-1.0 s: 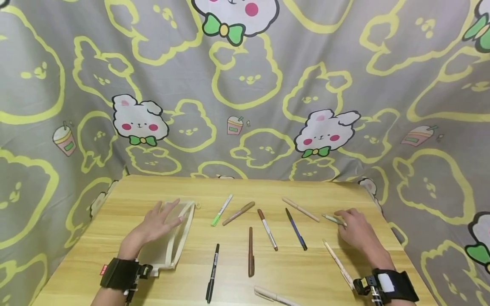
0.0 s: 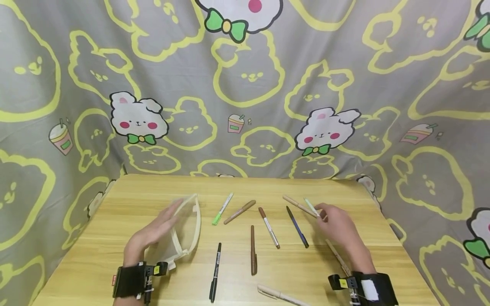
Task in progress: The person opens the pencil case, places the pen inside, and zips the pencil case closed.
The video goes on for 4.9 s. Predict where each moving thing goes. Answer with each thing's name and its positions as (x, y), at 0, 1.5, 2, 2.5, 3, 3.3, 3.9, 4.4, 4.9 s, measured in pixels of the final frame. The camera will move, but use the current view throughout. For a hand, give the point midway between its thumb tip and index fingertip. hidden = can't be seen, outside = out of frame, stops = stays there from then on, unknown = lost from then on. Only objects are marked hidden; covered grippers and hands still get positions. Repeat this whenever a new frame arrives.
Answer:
translucent mesh pencil case: (178, 234) (189, 235) stops
pale green pen: (315, 212) (217, 218) (202, 227) hidden hidden hidden hidden hidden hidden
left hand: (185, 208) (193, 209) stops
right hand: (322, 215) (224, 221) (205, 221) (201, 218) (243, 210) (265, 211) (307, 225) (342, 244) (338, 255)

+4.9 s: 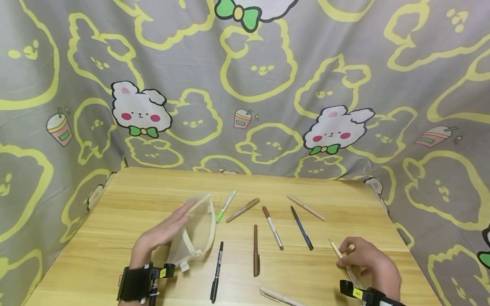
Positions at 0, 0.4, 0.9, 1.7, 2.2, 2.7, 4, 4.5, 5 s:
cream pen: (345, 263) (345, 263) (336, 252) (286, 231) (247, 226) (219, 226) hidden hidden hidden
right hand: (345, 259) (348, 261) (335, 244) (289, 231) (253, 229) (222, 223) (236, 216) (277, 200) (313, 196)

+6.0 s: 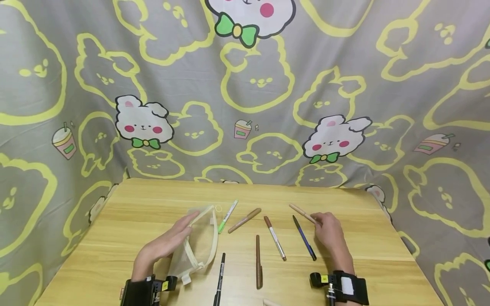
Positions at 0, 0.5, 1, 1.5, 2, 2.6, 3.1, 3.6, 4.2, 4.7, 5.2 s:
slim light tan pen: (306, 215) (308, 208) (293, 208) (268, 223) (253, 226) (224, 231) (204, 244) hidden hidden hidden hidden
right hand: (319, 221) (322, 215) (300, 215) (276, 231) (265, 236) (236, 240) (209, 239) (230, 237) (284, 218) (302, 218) (308, 234)

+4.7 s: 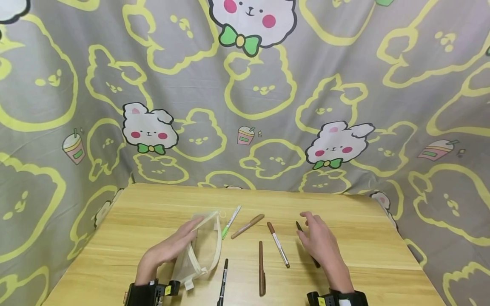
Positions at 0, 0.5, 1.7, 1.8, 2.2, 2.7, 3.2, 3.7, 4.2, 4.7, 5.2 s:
blue and black pen: (300, 229) (307, 243) (295, 235) (292, 233) (280, 235) (275, 236) (264, 234) (234, 241) (213, 243) (196, 242) (196, 242)
right hand: (305, 224) (311, 240) (301, 237) (297, 236) (286, 238) (281, 240) (268, 235) (238, 239) (218, 241) (214, 240) (240, 249)

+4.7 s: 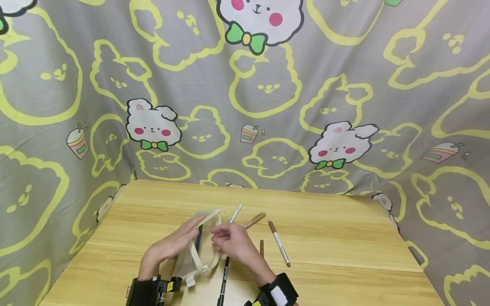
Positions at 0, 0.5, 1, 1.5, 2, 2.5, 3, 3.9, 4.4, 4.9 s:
beige capped pen: hidden hidden outside outside (277, 299) (281, 290) (286, 280) (241, 241) (224, 238) (212, 242)
right hand: (216, 238) (242, 247) (276, 284) outside (285, 304) unknown

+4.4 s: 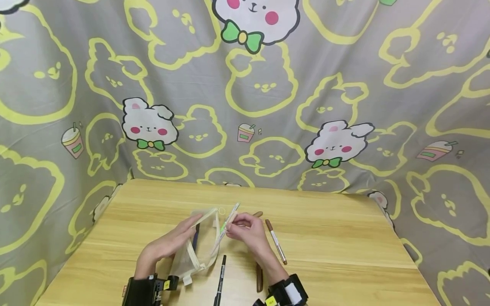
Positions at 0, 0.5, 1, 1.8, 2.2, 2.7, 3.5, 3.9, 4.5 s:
beige capped pen: (220, 237) (209, 241) hidden hidden hidden hidden hidden hidden hidden
white marker with brown cap: (276, 241) (276, 241) (276, 241) (276, 241) (277, 240) (274, 237) (255, 239) (250, 242) (218, 239)
right hand: (233, 226) (217, 232) (223, 224) (278, 222) (279, 235) (277, 236) (259, 238) (253, 240) (223, 237)

